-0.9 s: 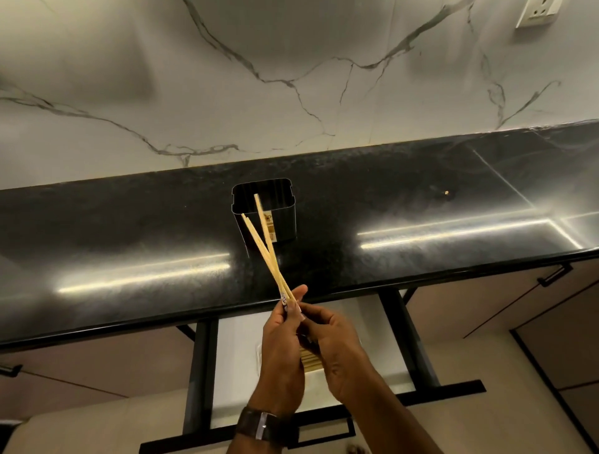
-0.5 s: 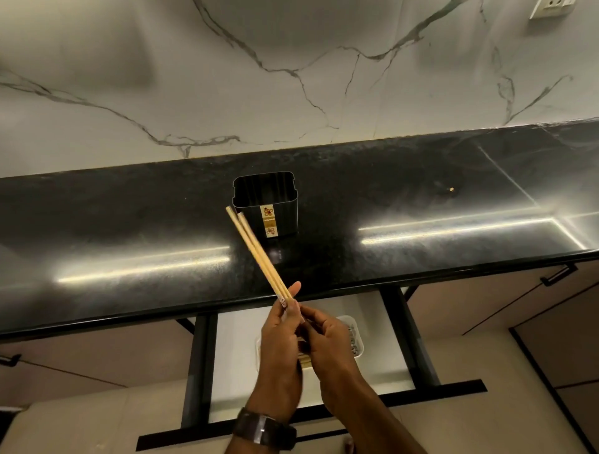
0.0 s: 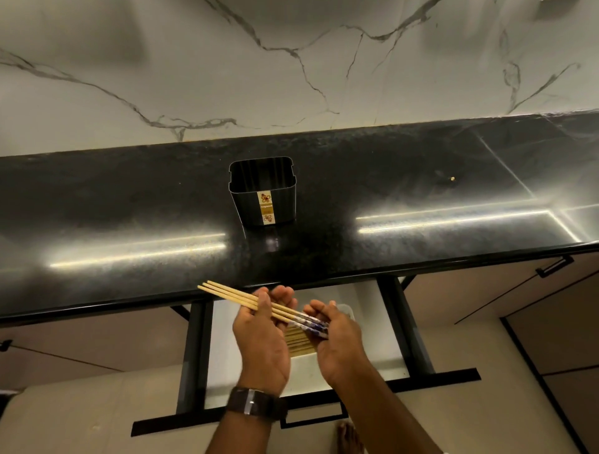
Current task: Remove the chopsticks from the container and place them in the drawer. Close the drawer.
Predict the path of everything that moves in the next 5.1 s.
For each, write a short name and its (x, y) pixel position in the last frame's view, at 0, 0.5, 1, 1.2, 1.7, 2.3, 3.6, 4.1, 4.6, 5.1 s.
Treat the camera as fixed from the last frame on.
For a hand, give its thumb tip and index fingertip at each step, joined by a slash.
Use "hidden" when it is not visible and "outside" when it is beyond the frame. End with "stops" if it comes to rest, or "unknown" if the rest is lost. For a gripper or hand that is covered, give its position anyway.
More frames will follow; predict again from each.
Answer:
bunch of wooden chopsticks with blue patterned ends: (265, 307) (278, 352) (288, 339) (294, 337) hidden hidden hidden hidden hidden hidden
kitchen drawer with white interior and black handle: (306, 370) (306, 370) (306, 370) (306, 370) (306, 370) (306, 370) (308, 367) (305, 349) (298, 317) (297, 303)
left hand: (263, 298)/(275, 294) (282, 343)/(287, 336) (281, 333)/(283, 330) (281, 333)/(290, 338) (261, 324)/(271, 324) (271, 347)/(279, 339) (282, 426)/(291, 423) (281, 394)/(290, 390) (276, 343)/(283, 340) (279, 321)/(281, 317)
right hand: (328, 306)/(310, 308) (325, 342)/(324, 338) (328, 330)/(325, 330) (331, 323)/(327, 325) (334, 330)/(335, 327) (328, 328)/(327, 324) (335, 416)/(332, 414) (331, 388)/(329, 385) (324, 338)/(323, 335) (320, 317)/(317, 315)

